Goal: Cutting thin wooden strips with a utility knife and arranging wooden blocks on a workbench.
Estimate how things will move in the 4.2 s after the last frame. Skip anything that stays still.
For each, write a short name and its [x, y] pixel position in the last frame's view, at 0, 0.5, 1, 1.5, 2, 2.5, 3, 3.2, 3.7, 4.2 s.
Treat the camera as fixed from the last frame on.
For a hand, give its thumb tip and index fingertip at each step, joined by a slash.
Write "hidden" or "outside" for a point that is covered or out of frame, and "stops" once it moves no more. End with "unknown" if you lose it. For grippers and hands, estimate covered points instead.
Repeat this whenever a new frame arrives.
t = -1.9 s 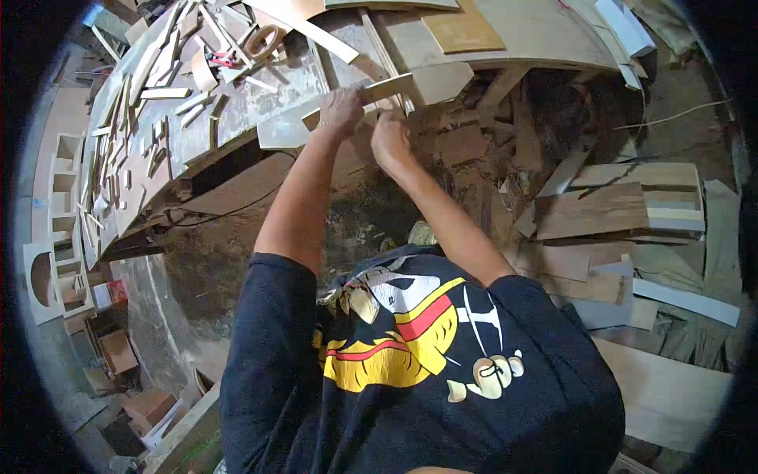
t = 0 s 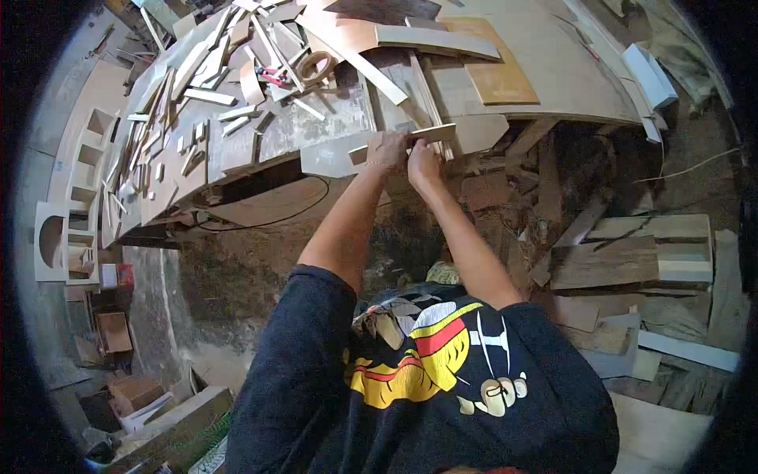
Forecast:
utility knife: [413, 142] [420, 149] [426, 169] [421, 156] [419, 149] [415, 142] [416, 139] [417, 140] [423, 157] [421, 156]
left hand: [402, 147]/[403, 136] [402, 140]/[402, 136] [400, 148]/[404, 134] [402, 151]/[403, 134] [404, 152]/[403, 136] [401, 142]/[394, 132] [404, 150]/[397, 124] [409, 136]/[396, 130] [403, 127]/[398, 131] [402, 129]/[396, 134]
right hand: [421, 154]/[422, 155] [424, 159]/[425, 164] [424, 171]/[427, 171] [421, 165]/[425, 164] [423, 155]/[426, 153] [418, 151]/[423, 147] [418, 157]/[423, 152] [419, 156]/[426, 152] [429, 173]/[434, 167] [425, 175]/[430, 175]

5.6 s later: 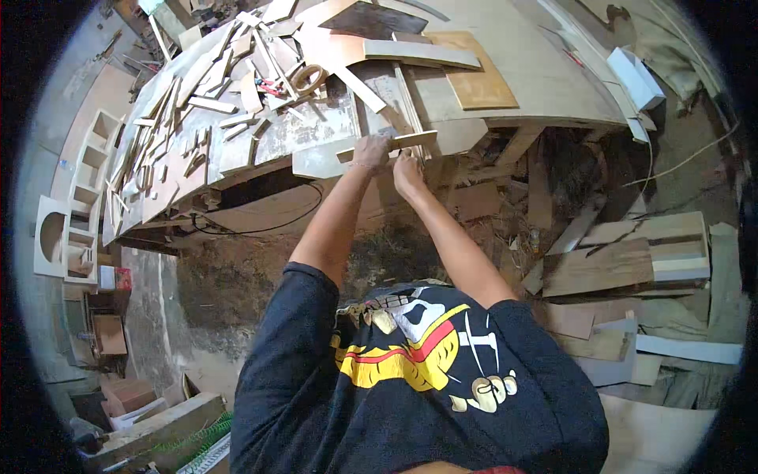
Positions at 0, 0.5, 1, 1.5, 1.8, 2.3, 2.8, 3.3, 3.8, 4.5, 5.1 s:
right hand: [402, 156]/[405, 151] [401, 156]/[403, 154] [400, 153]/[404, 151] [402, 161]/[402, 161] [401, 162]/[406, 155] [406, 158]/[409, 156] [403, 162]/[411, 156] [407, 167]/[413, 168] [407, 167]/[412, 165] stops

